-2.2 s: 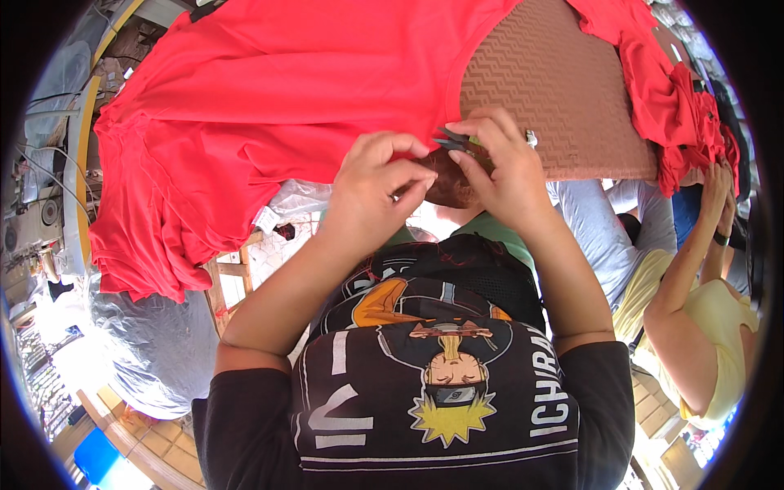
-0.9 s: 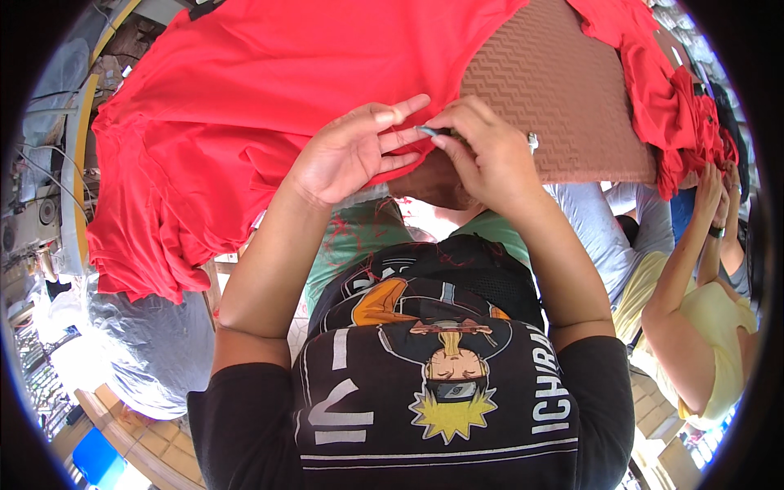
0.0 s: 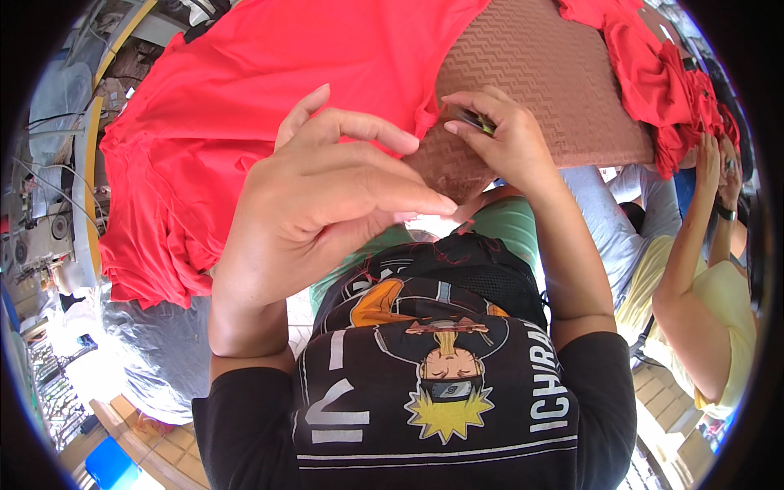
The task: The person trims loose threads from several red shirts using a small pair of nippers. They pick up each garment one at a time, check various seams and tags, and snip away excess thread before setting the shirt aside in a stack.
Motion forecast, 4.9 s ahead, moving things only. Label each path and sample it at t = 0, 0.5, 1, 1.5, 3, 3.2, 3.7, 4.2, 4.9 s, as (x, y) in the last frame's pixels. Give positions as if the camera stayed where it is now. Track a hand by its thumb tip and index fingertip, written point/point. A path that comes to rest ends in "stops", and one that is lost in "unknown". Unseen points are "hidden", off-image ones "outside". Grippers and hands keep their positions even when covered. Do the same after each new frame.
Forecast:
small thread nippers: (475, 120) (474, 119) (462, 123) (472, 119) (468, 120) (468, 119) (464, 117) (442, 129) (535, 83)
left hand: (406, 219)/(420, 208) (416, 146)/(430, 107) (425, 115)/(426, 88) (433, 121)/(446, 103) (430, 111)/(421, 111) (431, 112)/(420, 112) (396, 86)/(406, 94) (395, 90)/(407, 98) (418, 146)/(436, 132)
right hand: (455, 125)/(452, 101) (451, 120)/(454, 112) (430, 126)/(435, 116) (440, 126)/(443, 126) (470, 128)/(460, 111) (467, 128)/(456, 112) (459, 131)/(460, 109) (443, 141)/(448, 126) (520, 91)/(531, 71)

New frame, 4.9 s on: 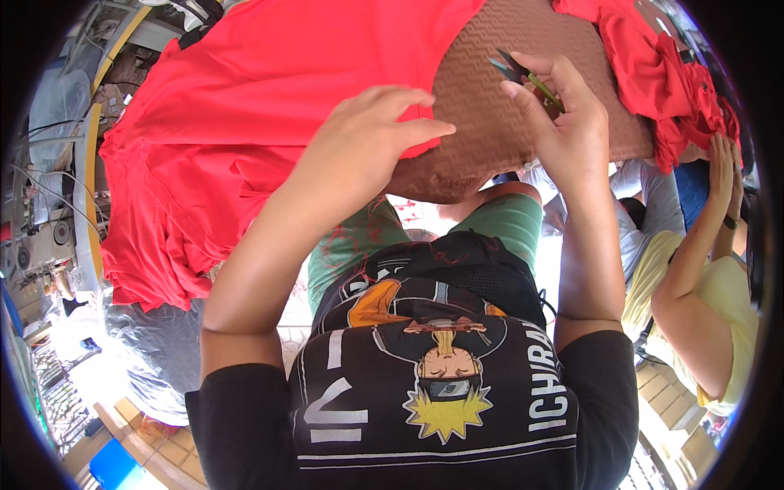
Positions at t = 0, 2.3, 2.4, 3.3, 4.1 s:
small thread nippers: (527, 78) (506, 17) outside (511, 140) (534, 126)
red shirt with dark label: (300, 83) (373, 50) (375, 30) (418, 50) (424, 49)
left hand: (409, 145)/(427, 131) outside outside (458, 156)/(462, 122) (481, 139)/(482, 106)
right hand: (511, 87)/(522, 66) (466, 20)/(468, 18) outside (472, 145)/(484, 134) (499, 126)/(498, 129)

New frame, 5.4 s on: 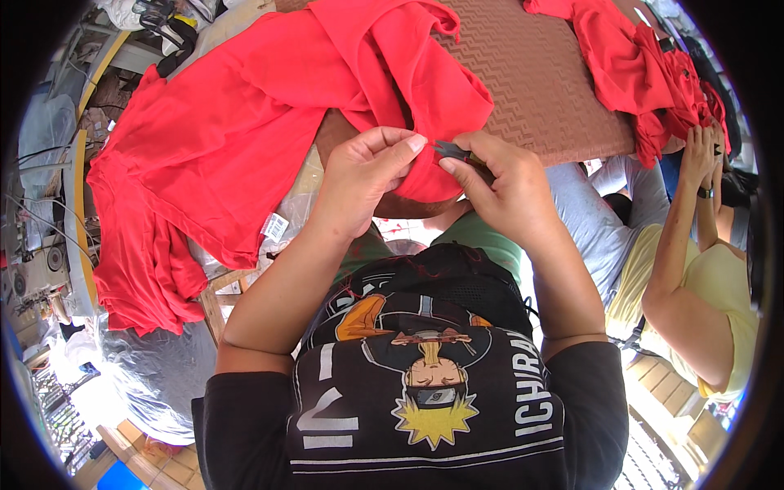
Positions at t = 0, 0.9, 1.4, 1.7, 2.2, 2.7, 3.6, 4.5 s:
small thread nippers: (462, 156) (512, 104) (445, 199) (447, 196) (451, 191) (446, 151) (422, 156) (429, 111)
red shirt with dark label: (386, 71) (382, 67) (382, 70) (383, 72) (379, 74) (378, 74) (377, 75) (369, 73)
left hand: (416, 136)/(420, 139) (390, 160)/(388, 142) (410, 154)/(422, 114) (401, 148)/(409, 126) (393, 142)/(395, 132) (391, 150)/(387, 142) (394, 168)/(391, 159) (365, 179)/(362, 173)
right hand: (447, 162)/(456, 153) (513, 117)/(525, 97) (443, 218)/(418, 177) (441, 213)/(417, 178) (446, 208)/(417, 177) (430, 166)/(431, 146) (418, 169)/(428, 154) (398, 125)/(433, 115)

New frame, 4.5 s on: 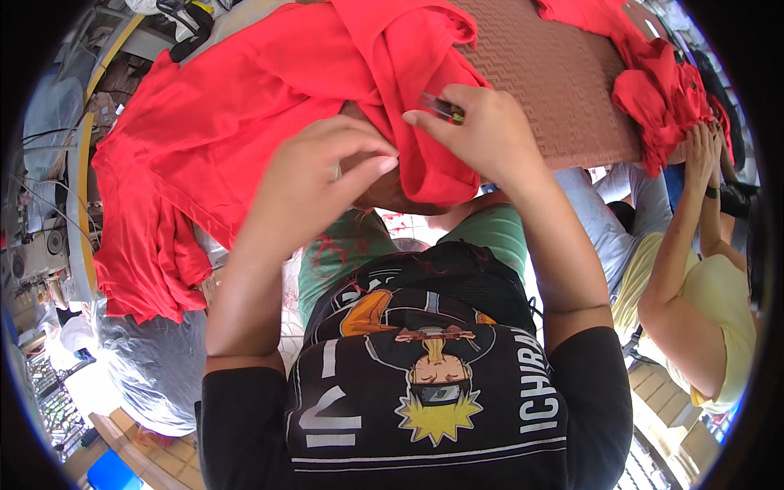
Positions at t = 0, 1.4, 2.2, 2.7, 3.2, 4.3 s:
small thread nippers: (446, 109) (484, 141) (510, 116) (509, 120) (521, 153) (481, 187)
red shirt with dark label: (390, 69) (406, 60) (394, 67) (394, 67) (397, 71) (402, 69)
left hand: (384, 170)/(380, 164) (436, 128)/(440, 123) (372, 193)/(369, 172) (370, 189)/(369, 178) (422, 198)/(427, 172) (437, 182)/(444, 158)
right hand: (416, 120)/(450, 114) (476, 153)/(485, 132) (494, 129)/(509, 104) (493, 133)/(507, 108) (478, 149)/(484, 129) (470, 196)/(469, 173)

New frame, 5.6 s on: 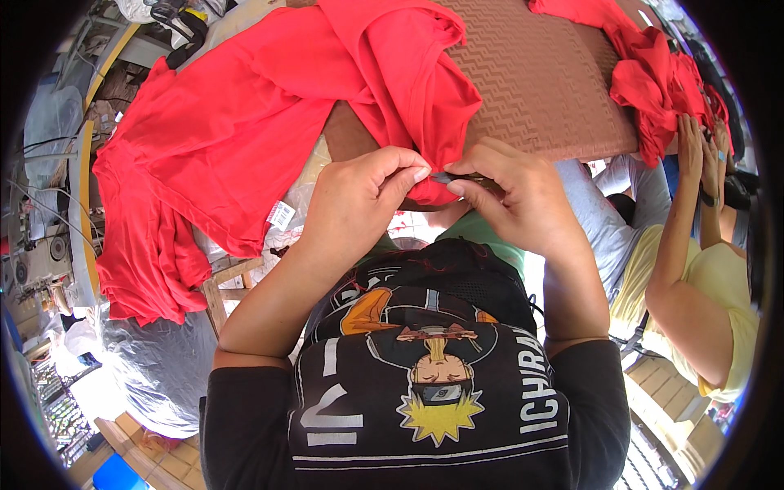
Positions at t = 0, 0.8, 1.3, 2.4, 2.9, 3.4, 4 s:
small thread nippers: (463, 180) (500, 144) (470, 179) (617, 80) (612, 120) (497, 134) (552, 105)
red shirt with dark label: (390, 70) (393, 70) (400, 71) (386, 20) (410, 76) (410, 70) (404, 69)
left hand: (422, 172)/(417, 164) (352, 139)/(356, 164) (402, 69)/(400, 46) (263, 80)/(275, 67) (359, 144)/(356, 136) (436, 132)/(434, 115) (431, 132)/(429, 109)
right hand: (461, 187)/(463, 172) (484, 158)/(492, 130) (457, 197)/(462, 165) (598, 68)/(601, 70) (588, 116)/(587, 104) (484, 136)/(482, 112) (522, 100)/(521, 85)

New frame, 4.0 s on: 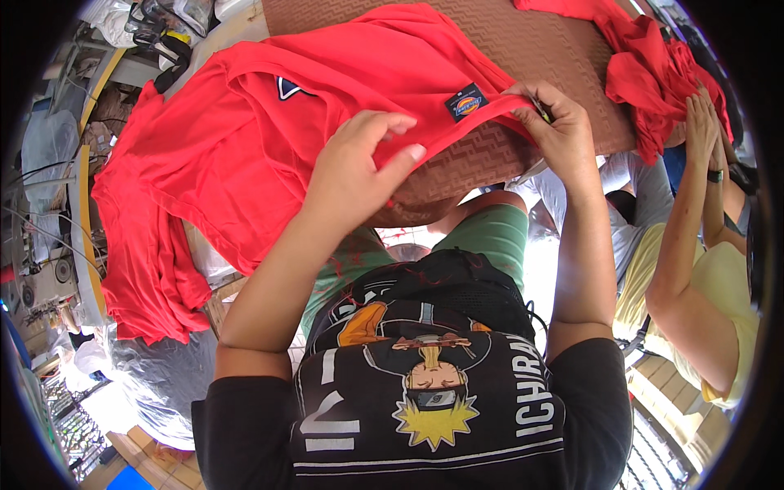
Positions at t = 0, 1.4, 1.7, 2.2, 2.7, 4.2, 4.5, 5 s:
small thread nippers: (541, 110) (456, 153) (479, 133) (464, 142) (462, 161) (538, 124) (460, 157) (451, 167)
red shirt with dark label: (382, 86) (384, 88) (383, 89) (380, 92) (375, 111) (381, 93) stops
left hand: (414, 149)/(411, 125) (430, 147)/(428, 136) (419, 127)/(423, 126) (418, 149)/(420, 150) (325, 190)/(311, 166) (387, 171)/(378, 144) (415, 201)/(410, 172) (403, 176)/(396, 169)
right hand: (510, 106)/(508, 90) (449, 157)/(442, 137) (464, 146)/(467, 122) (463, 150)/(460, 130) (463, 162)/(447, 136) (521, 118)/(509, 105) (449, 163)/(434, 146) (443, 173)/(426, 154)

